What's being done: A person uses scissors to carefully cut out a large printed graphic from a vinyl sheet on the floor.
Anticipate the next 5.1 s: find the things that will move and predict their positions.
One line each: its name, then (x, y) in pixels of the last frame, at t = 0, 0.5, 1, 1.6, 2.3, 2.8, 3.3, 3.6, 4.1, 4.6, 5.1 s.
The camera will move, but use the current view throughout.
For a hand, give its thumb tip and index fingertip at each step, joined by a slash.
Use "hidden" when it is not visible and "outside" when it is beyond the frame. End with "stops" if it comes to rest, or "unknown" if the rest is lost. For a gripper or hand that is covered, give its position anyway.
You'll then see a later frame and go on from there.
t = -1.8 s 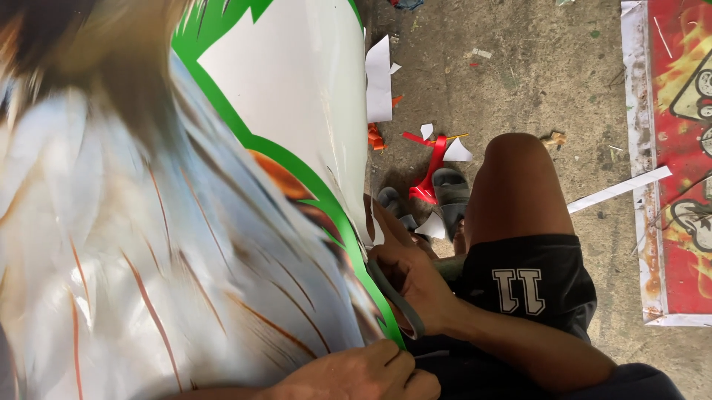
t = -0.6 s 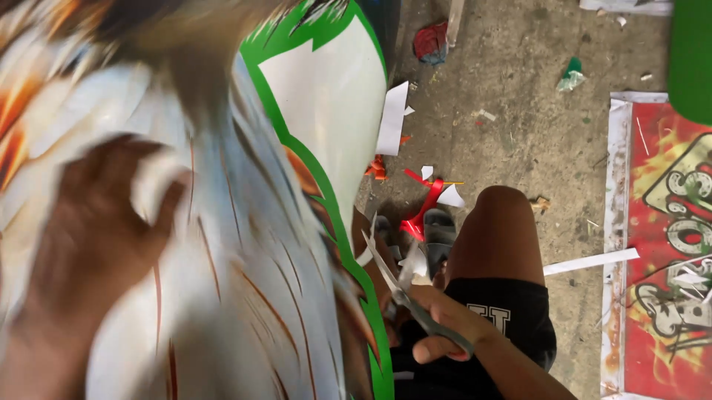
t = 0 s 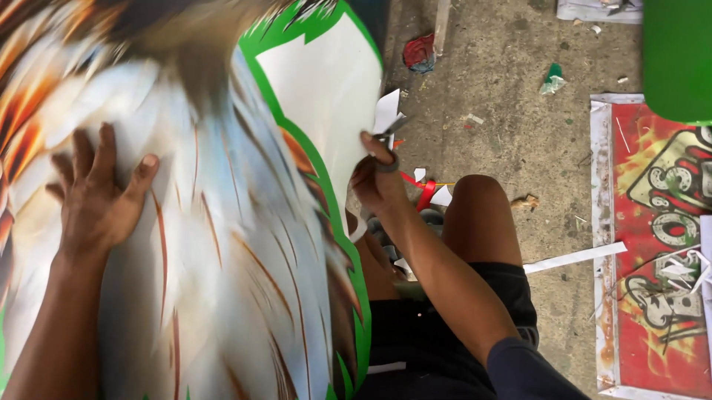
gray-handled scissors: (384, 140) (469, 176) (467, 189) (383, 291) (355, 257) stops
eagle-print vinyl sheet: (189, 194) (223, 175) (224, 170) (230, 157) (249, 160) (258, 155) (256, 161) (255, 161) (251, 162) stops
left hand: (150, 159)/(105, 126) (167, 167)/(134, 110) (380, 333)/(379, 298) (370, 298)/(351, 312) (339, 285)/(334, 296) (334, 211)/(327, 191) stops
right hand: (360, 135)/(357, 135) (412, 175)/(439, 168) (412, 196)/(437, 187) (413, 314)/(374, 324) (368, 284)/(357, 294) (359, 282)/(349, 289) (353, 282)/(353, 290) (352, 279)/(355, 290) (352, 283)/(358, 290) stops

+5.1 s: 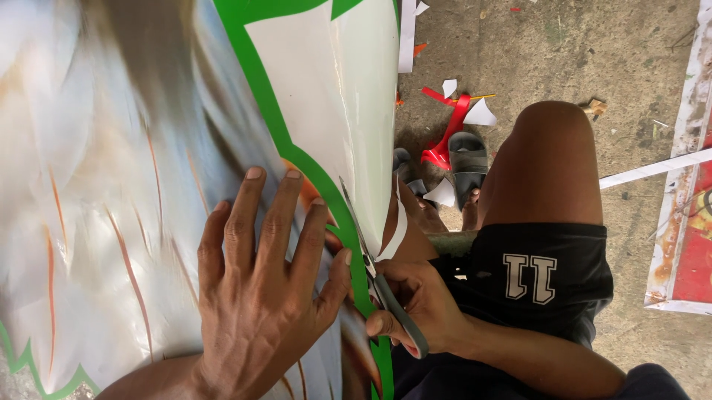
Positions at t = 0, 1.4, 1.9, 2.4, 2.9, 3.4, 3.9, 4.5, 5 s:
gray-handled scissors: (374, 273) (374, 265) (375, 274) (396, 89) (377, 70) (545, 130) (555, 125) (384, 284) (343, 273)
eagle-print vinyl sheet: (189, 189) (163, 191) (134, 195) (107, 167) (111, 142) (124, 170) (99, 194) (84, 187) (86, 194)
left hand: (332, 236)/(319, 204) (333, 243)/(315, 206) (331, 250)/(308, 208) (99, 154)/(51, 122) (81, 183)/outside (56, 143)/outside (345, 316)/(268, 240) (320, 307)/(301, 240) (323, 294)/(305, 240)
right hand: (374, 331)/(384, 309) (369, 315)/(379, 298) (389, 347)/(377, 306) (380, 98)/(357, 105) (372, 52)/(327, 57) (501, 111)/(499, 89) (490, 130)/(518, 115) (404, 348)/(368, 298) (352, 336)/(335, 300)

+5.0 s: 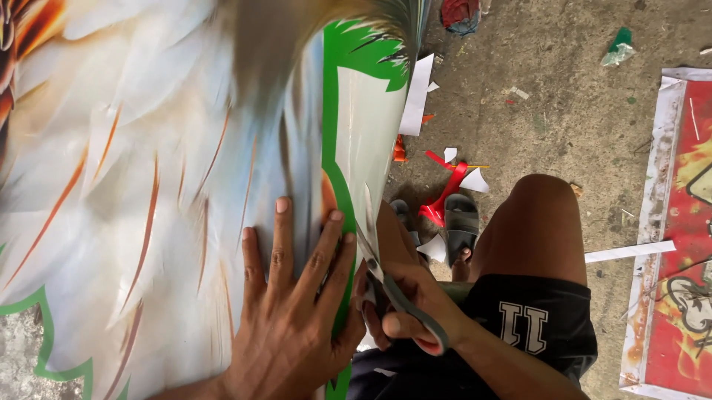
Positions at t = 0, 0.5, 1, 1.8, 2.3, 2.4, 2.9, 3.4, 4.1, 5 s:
gray-handled scissors: (378, 276) (365, 251) (363, 252) (362, 252) (362, 254) (364, 252) (365, 252) stops
eagle-print vinyl sheet: (189, 167) (191, 169) (192, 171) (195, 172) (198, 158) (202, 152) (205, 150) (200, 155) (202, 151) (192, 156)
left hand: (361, 291)/(355, 239) (362, 296)/(355, 243) (367, 297)/(355, 241) (372, 300)/(352, 240) (364, 298)/(355, 243) (379, 302)/(355, 242) (366, 300)/(355, 242) (362, 297)/(358, 240) (358, 305)/(358, 242) (351, 304)/(357, 241)
right hand: (390, 327)/(362, 305) (374, 302)/(361, 287) (367, 304)/(358, 287) (369, 303)/(352, 288) (374, 305)/(353, 291) (375, 304)/(356, 290) (376, 304)/(363, 294) (373, 305)/(359, 291) (370, 303)/(355, 279) (376, 302)/(361, 275)

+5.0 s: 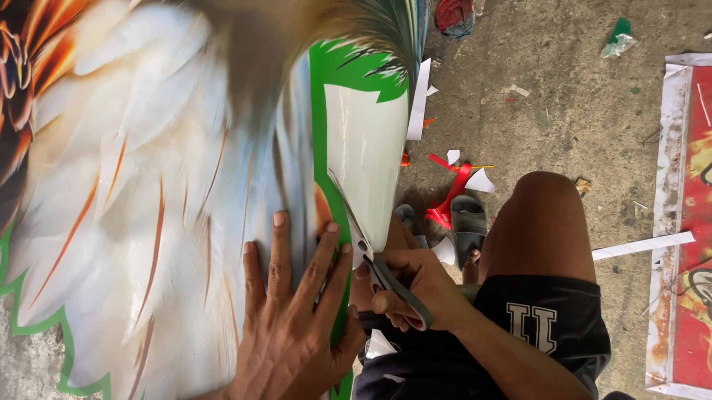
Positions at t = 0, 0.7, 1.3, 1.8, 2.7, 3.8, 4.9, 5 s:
gray-handled scissors: (366, 253) (356, 227) (356, 227) (357, 226) (361, 222) (354, 225) (338, 227) (339, 227)
eagle-print vinyl sheet: (191, 176) (187, 173) (187, 175) (190, 173) (186, 174) (182, 174) (173, 173) (174, 172)
left hand: (350, 310)/(352, 248) (349, 316)/(349, 249) (348, 314)/(349, 251) (347, 315)/(349, 251) (346, 314)/(349, 248) (344, 326)/(337, 288) (327, 327)/(323, 328) (326, 327)/(322, 326)
right hand: (375, 307)/(362, 281) (382, 284)/(347, 258) (377, 282)/(359, 267) (379, 280)/(361, 265) (381, 277)/(377, 260) (387, 281)/(350, 268) (335, 257)/(322, 264) (335, 257)/(334, 267)

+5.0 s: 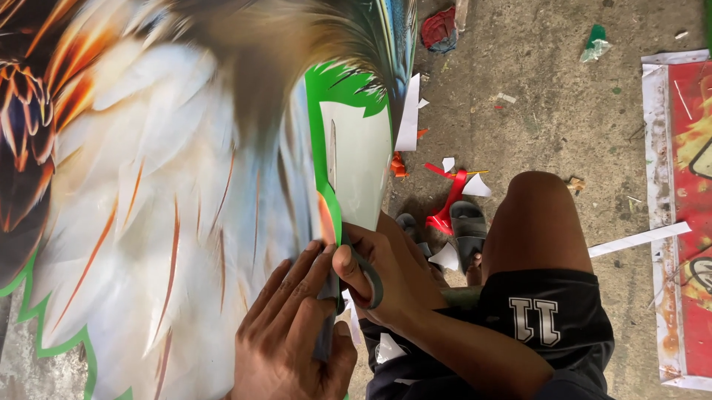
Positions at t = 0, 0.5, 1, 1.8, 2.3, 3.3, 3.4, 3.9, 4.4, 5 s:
gray-handled scissors: (342, 228) (345, 230) (346, 234) (341, 237) (344, 235) (340, 228) (340, 227) (341, 228) (340, 228) (341, 203)
right hand: (339, 254)/(339, 266) (353, 256)/(326, 267) (340, 255)/(336, 265) (340, 256)/(328, 265) (343, 253)/(337, 270) (334, 257)/(327, 269) (335, 258)/(329, 271) (333, 258)/(331, 273) (329, 259)/(323, 270) (335, 216)/(356, 252)

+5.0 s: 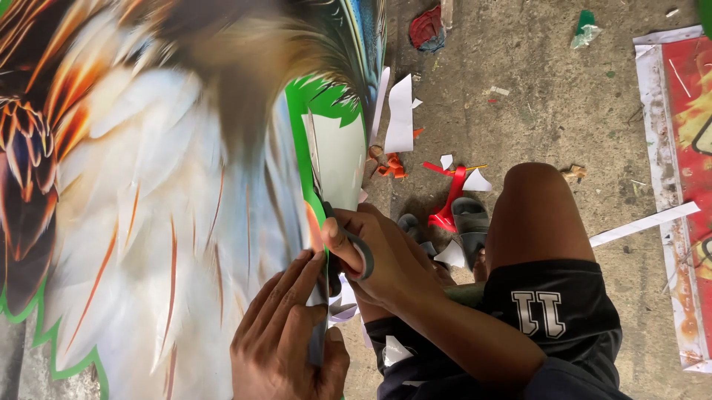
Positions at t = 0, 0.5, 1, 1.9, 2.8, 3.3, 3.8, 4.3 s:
gray-handled scissors: (326, 207) (326, 206) (328, 205) (329, 203) (326, 191) stops
right hand: (320, 220)/(345, 253) (320, 222)/(346, 256) (314, 225)/(337, 266) (326, 223)/(336, 252) (323, 209)/(319, 221) (320, 212)/(331, 228) (320, 215)/(328, 227) (330, 208)/(342, 229)

